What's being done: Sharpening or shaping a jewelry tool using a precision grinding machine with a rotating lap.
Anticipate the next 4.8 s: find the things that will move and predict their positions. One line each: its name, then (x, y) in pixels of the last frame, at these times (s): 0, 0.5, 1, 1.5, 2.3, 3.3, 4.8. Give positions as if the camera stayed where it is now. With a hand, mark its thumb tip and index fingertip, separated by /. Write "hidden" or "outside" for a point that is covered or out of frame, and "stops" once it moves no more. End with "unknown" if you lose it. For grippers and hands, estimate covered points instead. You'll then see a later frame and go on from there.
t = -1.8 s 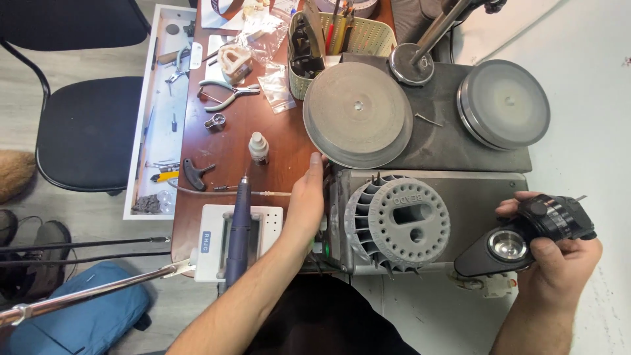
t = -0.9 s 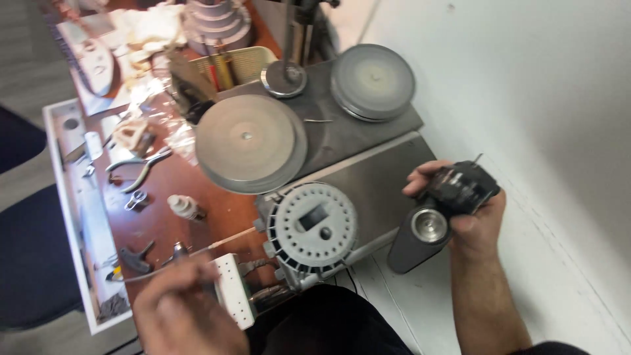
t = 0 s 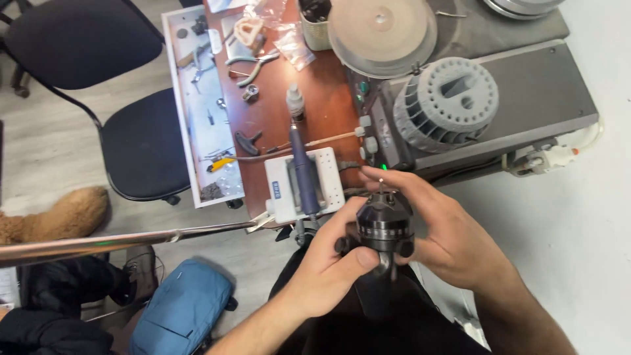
black graver sharpening fixture with dial and flat base: (381, 235) (317, 253) (282, 247) (285, 235) (307, 245) (316, 299) (308, 275)
small steel graver in collet: (382, 185) (323, 229) (287, 216) (290, 205) (322, 228) (342, 283) (317, 237)
left hand: (375, 254)/(393, 214) (331, 277)/(310, 232) (294, 270)/(274, 237) (299, 257)/(278, 216) (321, 269)/(289, 224) (304, 329)/(304, 268) (292, 286)/(327, 256)
right hand: (388, 245)/(368, 170) (357, 253)/(357, 271) (319, 248)/(324, 255) (318, 242)/(326, 246) (345, 237)/(339, 247) (334, 254)/(346, 281) (345, 228)/(340, 219)

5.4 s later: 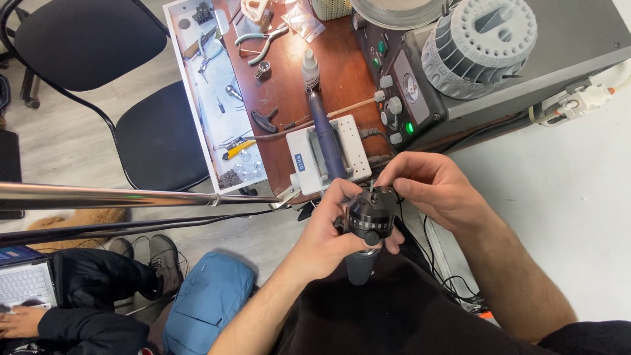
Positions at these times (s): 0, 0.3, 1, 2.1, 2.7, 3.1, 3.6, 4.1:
black graver sharpening fixture with dial and flat base: (368, 225) (375, 226) (356, 205) (357, 163) (366, 177) (386, 84) outside outside
small steel graver in collet: (373, 189) (381, 200) hidden hidden hidden (444, 181) (532, 147) outside
left hand: (392, 250)/(377, 208) (380, 241)/(362, 209) (369, 219)/(343, 188) (350, 189)/(336, 162) (368, 203)/(339, 172) (402, 97)/(362, 42) outside outside
right hand: (391, 185)/(382, 185) (408, 171)/(380, 178) (394, 178)/(381, 174) (362, 185)/(364, 166) (368, 202)/(375, 182) (445, 187)/(442, 188) (535, 154)/(521, 148) outside

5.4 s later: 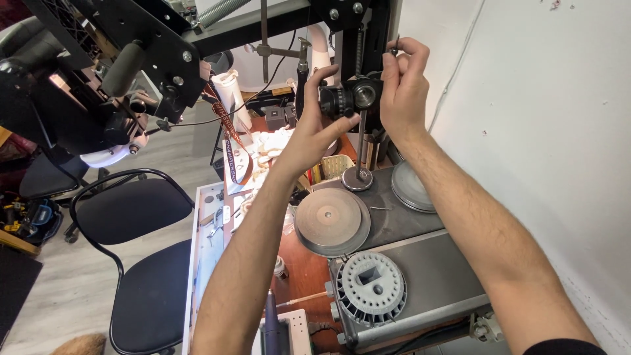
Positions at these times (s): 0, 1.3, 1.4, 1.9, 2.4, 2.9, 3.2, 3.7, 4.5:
black graver sharpening fixture with dial and flat base: (352, 98) (358, 90) (359, 84) (343, 85) (342, 93) (343, 90) (340, 93) (336, 98) (351, 170)
small steel graver in collet: (395, 48) (409, 27) (410, 26) (411, 24) (402, 46) (399, 45) (393, 47) (382, 49) (403, 103)
left hand: (357, 116)/(337, 66) (370, 119)/(355, 61) (375, 121)/(359, 51) (334, 70)/(324, 74) (336, 78)/(328, 87) (336, 78)/(315, 85) (332, 79)/(315, 90) (334, 87)/(325, 98) (379, 184)/(348, 191)
right hand: (391, 58)/(394, 46) (402, 34)/(408, 26) (393, 17)/(399, 12) (400, 27)/(405, 27) (395, 47)/(400, 51) (392, 46)/(398, 48) (386, 49)/(394, 50) (376, 50)/(384, 51) (393, 101)/(408, 106)

